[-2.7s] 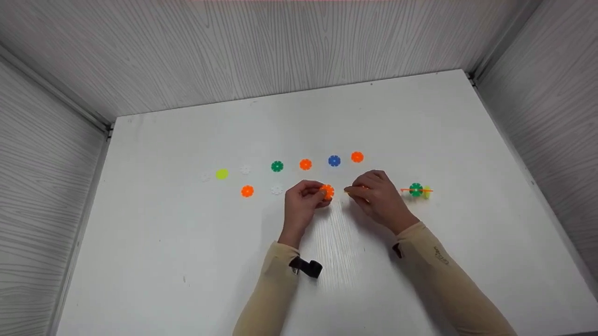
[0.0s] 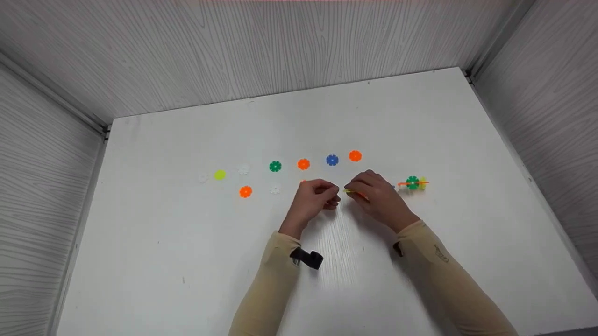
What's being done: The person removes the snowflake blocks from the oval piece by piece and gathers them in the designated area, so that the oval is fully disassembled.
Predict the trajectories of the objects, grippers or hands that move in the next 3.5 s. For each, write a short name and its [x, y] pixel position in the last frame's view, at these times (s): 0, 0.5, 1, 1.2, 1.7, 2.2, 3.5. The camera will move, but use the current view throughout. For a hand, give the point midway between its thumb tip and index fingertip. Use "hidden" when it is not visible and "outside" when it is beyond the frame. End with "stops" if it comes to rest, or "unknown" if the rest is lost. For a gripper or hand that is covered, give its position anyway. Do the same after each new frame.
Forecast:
yellow snowflake block: hidden [348, 191] [347, 195] [345, 195] [345, 195] [344, 194] [336, 188]

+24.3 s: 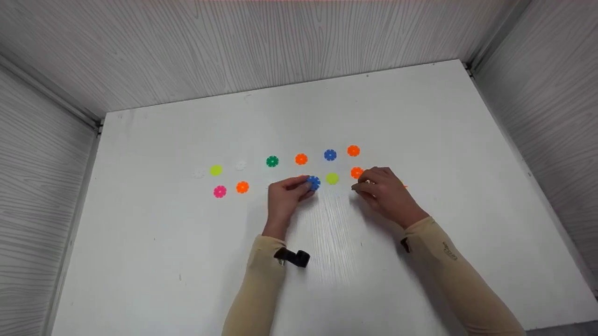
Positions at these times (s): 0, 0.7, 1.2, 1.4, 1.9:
blue snowflake block: [313, 183] [205, 183] [200, 194] stops
left hand: [305, 177] [197, 179] [189, 189] stops

